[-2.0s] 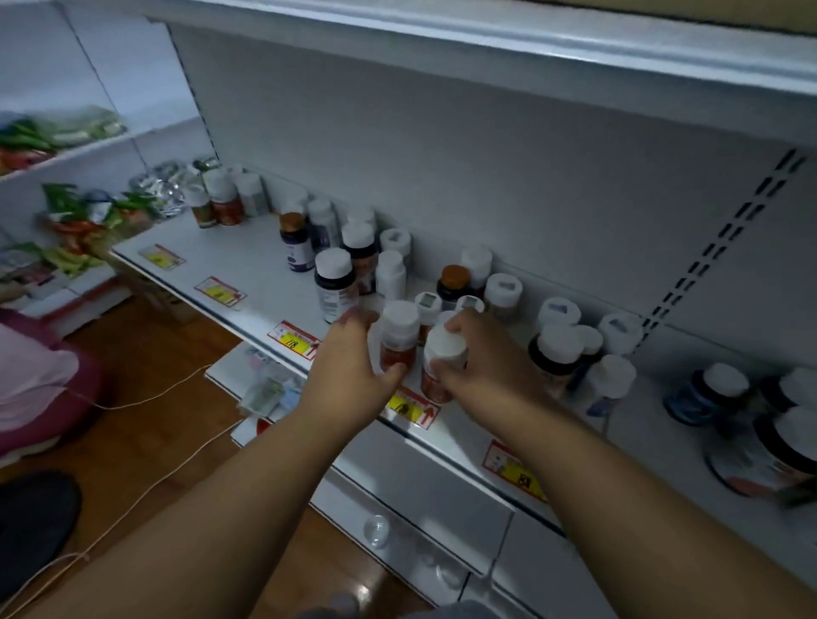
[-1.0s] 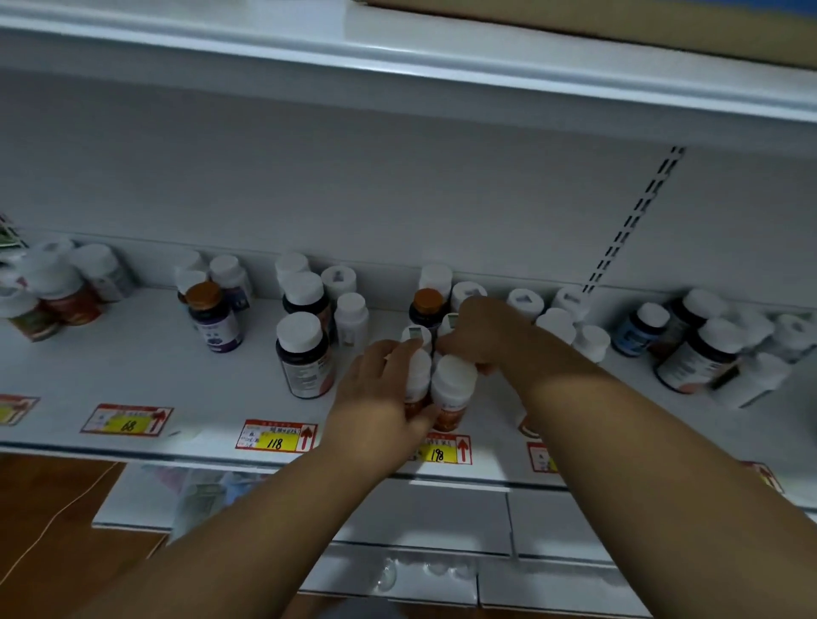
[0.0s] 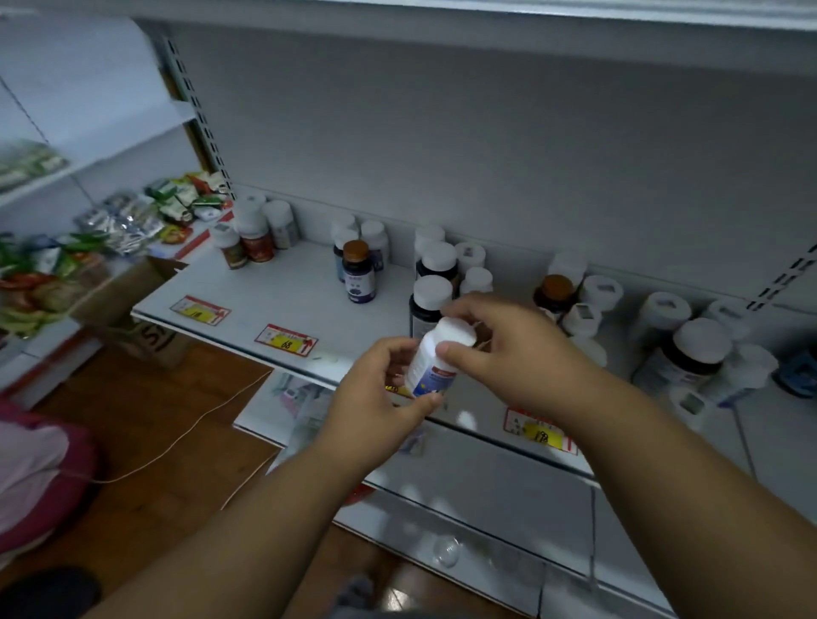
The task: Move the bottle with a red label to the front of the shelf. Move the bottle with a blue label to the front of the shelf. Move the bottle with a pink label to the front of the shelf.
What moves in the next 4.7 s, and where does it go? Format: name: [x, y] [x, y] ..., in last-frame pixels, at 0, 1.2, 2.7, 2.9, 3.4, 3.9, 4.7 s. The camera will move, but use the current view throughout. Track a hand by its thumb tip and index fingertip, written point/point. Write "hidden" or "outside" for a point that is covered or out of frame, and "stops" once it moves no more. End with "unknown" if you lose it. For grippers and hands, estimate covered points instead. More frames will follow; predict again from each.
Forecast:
small white bottle with blue label: [438, 357] [379, 329] hidden hidden hidden hidden hidden
dark bottle with pink label: [430, 306] [417, 316] outside outside outside outside outside
left hand: [440, 397]/[425, 348] [368, 348]/[366, 306] outside outside outside outside outside
right hand: [437, 342]/[436, 315] [398, 282]/[417, 277] outside outside outside outside outside

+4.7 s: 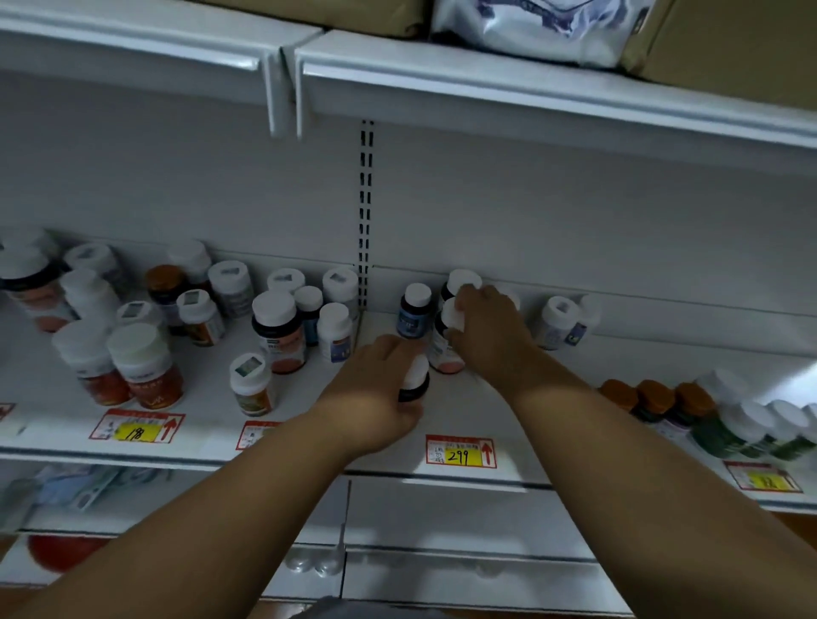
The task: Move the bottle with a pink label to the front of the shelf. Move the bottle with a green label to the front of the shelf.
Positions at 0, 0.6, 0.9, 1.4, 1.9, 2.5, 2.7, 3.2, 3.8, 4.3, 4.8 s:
dark bottle with pink label: [447, 338] [454, 391] [459, 386] stops
white bottle with green label: hidden hidden [499, 358] [526, 347] [608, 357] outside outside [772, 382] hidden hidden hidden
left hand: [423, 400]/[421, 339] [424, 396]/[422, 337] [429, 401]/[422, 339] [502, 372]/[493, 329] [592, 393]/[581, 348] [786, 464]/[799, 420] outside [796, 437]/[755, 378] [793, 455]/[769, 364] [786, 449]/[770, 368] [804, 401]/[725, 321]
right hand: [449, 326]/[461, 303] [452, 384]/[458, 334] [516, 337]/[508, 327] [523, 321]/[540, 322] [612, 306]/[611, 333] outside outside [749, 384]/[747, 372] [792, 397]/[789, 411] [792, 399]/[788, 415] [772, 335]/[754, 343]

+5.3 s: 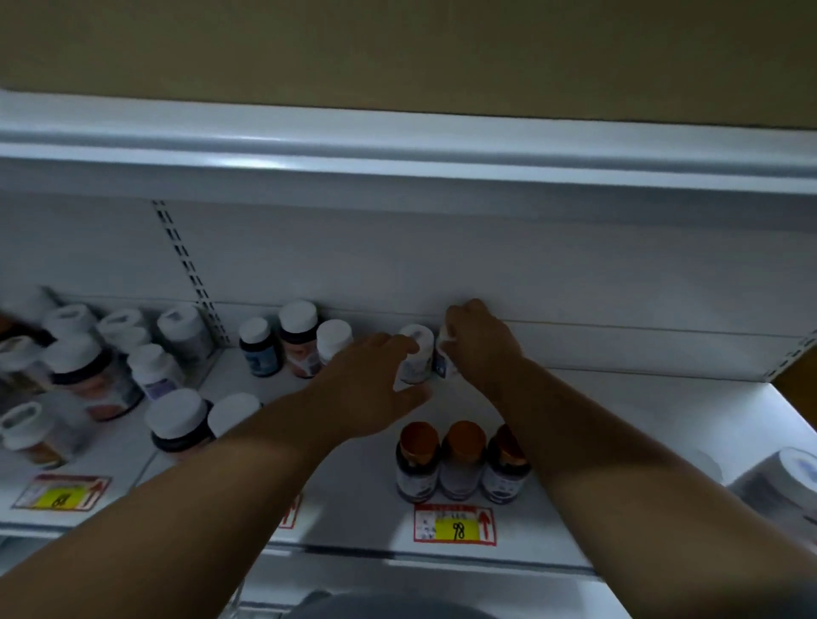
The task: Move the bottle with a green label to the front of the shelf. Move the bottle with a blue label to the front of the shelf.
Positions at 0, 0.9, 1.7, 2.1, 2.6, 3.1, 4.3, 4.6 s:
small white bottle with blue label: [446, 351] [457, 409] outside outside outside outside hidden hidden
left hand: [430, 388]/[416, 340] [479, 460]/[453, 408] outside outside outside outside [87, 456]/[119, 408] [210, 421]/[240, 375]
right hand: [445, 339]/[453, 326] [472, 373]/[480, 370] outside outside outside outside [137, 397]/[143, 371] [280, 377]/[296, 357]

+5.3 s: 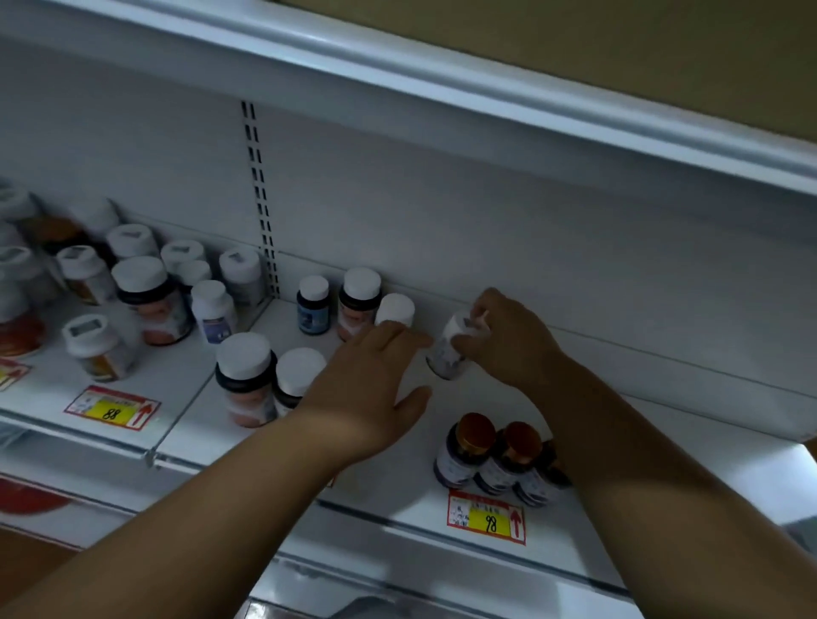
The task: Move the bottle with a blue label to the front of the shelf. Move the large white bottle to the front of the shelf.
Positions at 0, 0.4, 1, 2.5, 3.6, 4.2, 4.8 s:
wide white bottle: [454, 345] [454, 364] [677, 557] outside hidden hidden hidden
red-label bottle with white cap: [394, 314] [394, 314] [394, 314] hidden [387, 328] [388, 342] [9, 409]
left hand: [429, 387]/[428, 337] [453, 417]/[439, 366] outside/[645, 543] outside [377, 380]/[372, 342] [400, 388]/[390, 343] [17, 462]/[15, 404]
right hand: [453, 337]/[471, 319] [483, 309]/[478, 337] [720, 532]/[698, 492] outside [387, 330]/[398, 300] [405, 298]/[400, 295] outside

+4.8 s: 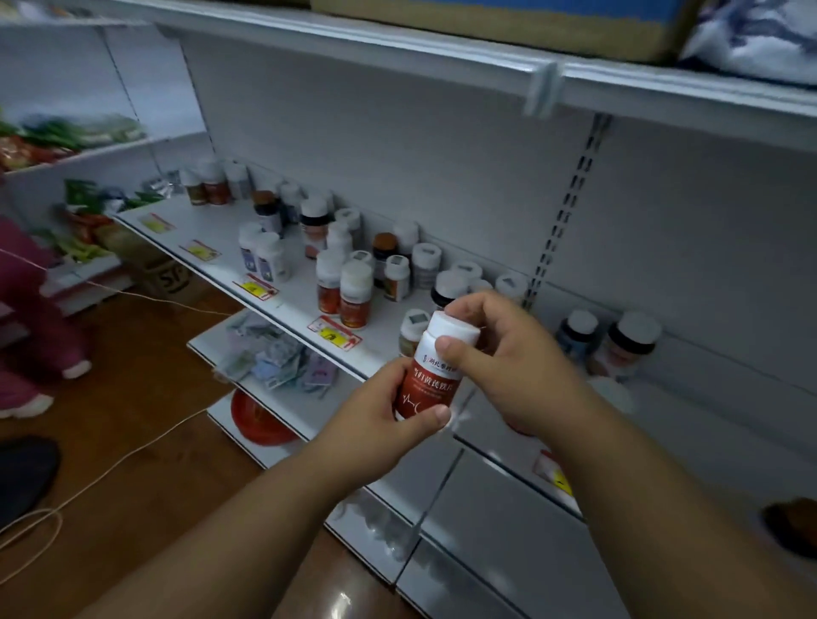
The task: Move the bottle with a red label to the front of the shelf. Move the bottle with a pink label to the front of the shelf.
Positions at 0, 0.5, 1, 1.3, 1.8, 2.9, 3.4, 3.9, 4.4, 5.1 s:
red-label bottle with white cap: [434, 370] [364, 301] [371, 304] [371, 307] [366, 294] [375, 305] stops
dark bottle with pink label: [624, 346] [624, 346] [624, 346] [624, 346] [624, 346] [618, 350] [656, 320] [683, 433] [650, 446] [626, 441]
left hand: [450, 410]/[437, 367] [331, 318]/[333, 294] [351, 295]/[372, 261] [345, 290]/[360, 269] [344, 283]/[373, 250] [584, 351]/[583, 320] [646, 357]/[648, 318] [613, 443]/[633, 371] [618, 433]/[617, 381] [531, 341]/[532, 320]
right hand: [438, 340]/[445, 316] [360, 290]/[371, 275] [356, 296]/[367, 268] [352, 305]/[363, 282] [361, 273]/[379, 236] [627, 340]/[649, 329] [703, 283]/[729, 292] [682, 419]/[716, 381] [647, 440]/[661, 392] [574, 326]/[583, 321]

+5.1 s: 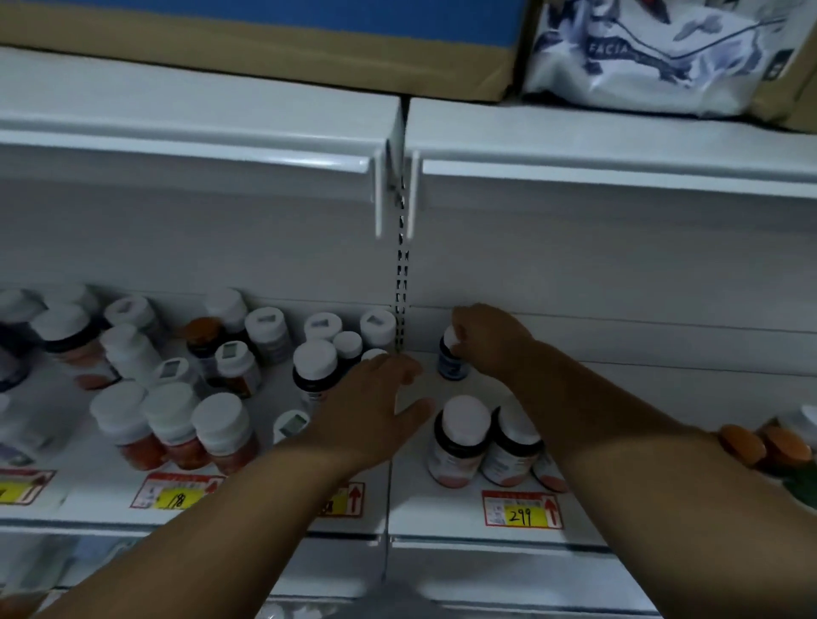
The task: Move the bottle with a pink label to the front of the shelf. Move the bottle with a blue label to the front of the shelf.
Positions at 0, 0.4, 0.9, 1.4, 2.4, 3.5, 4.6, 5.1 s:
small dark bottle with blue label: [453, 354] [452, 357] [266, 469] outside outside outside stops
small white bottle with blue label: [374, 359] [374, 359] [374, 359] [374, 359] [374, 359] [374, 359] [350, 429] [92, 468]
left hand: [434, 399]/[422, 366] [445, 396]/[439, 356] [270, 544]/[245, 481] outside outside outside/[20, 567] [343, 482]/[337, 419] [68, 535]/[20, 486]
right hand: [457, 344]/[464, 339] [463, 313]/[463, 313] [262, 439]/[255, 427] outside outside outside [326, 386]/[375, 400] outside

